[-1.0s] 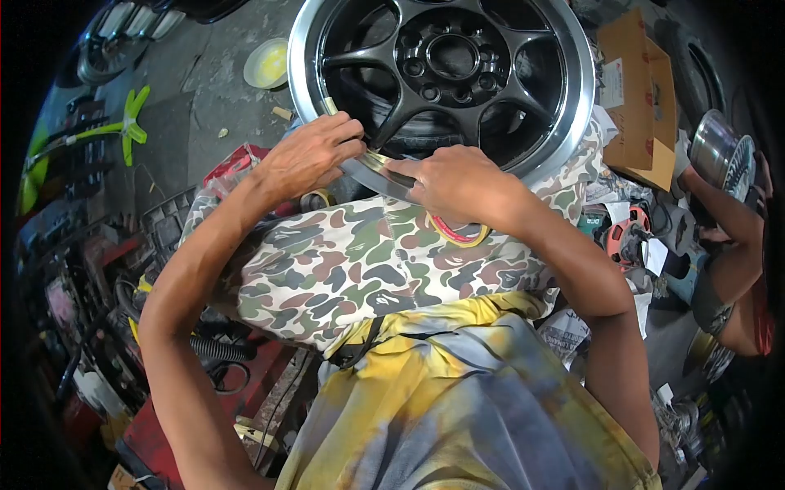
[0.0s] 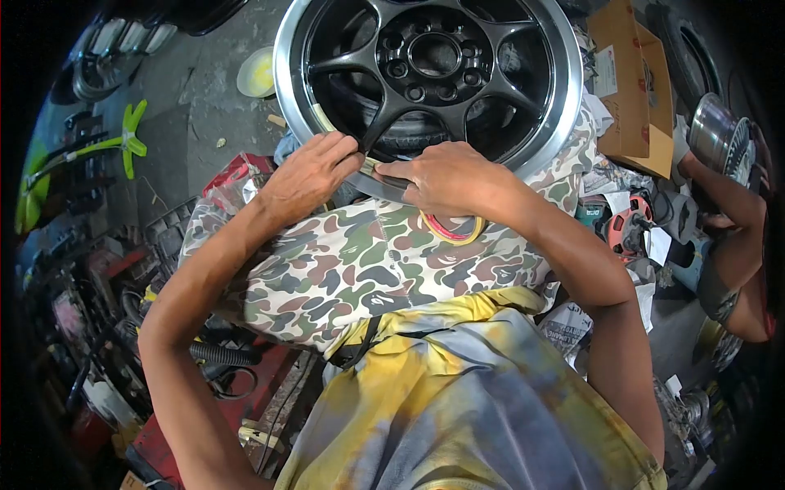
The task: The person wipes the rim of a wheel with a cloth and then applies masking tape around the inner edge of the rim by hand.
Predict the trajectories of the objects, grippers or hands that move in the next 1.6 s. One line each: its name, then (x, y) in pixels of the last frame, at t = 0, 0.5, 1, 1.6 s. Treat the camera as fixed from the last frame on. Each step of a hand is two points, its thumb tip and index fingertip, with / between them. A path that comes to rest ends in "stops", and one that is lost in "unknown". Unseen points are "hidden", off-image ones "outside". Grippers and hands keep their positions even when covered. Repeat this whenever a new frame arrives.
left hand: (339, 178)/(357, 159) (349, 209)/(347, 177) (360, 198)/(365, 163) (352, 195)/(364, 161)

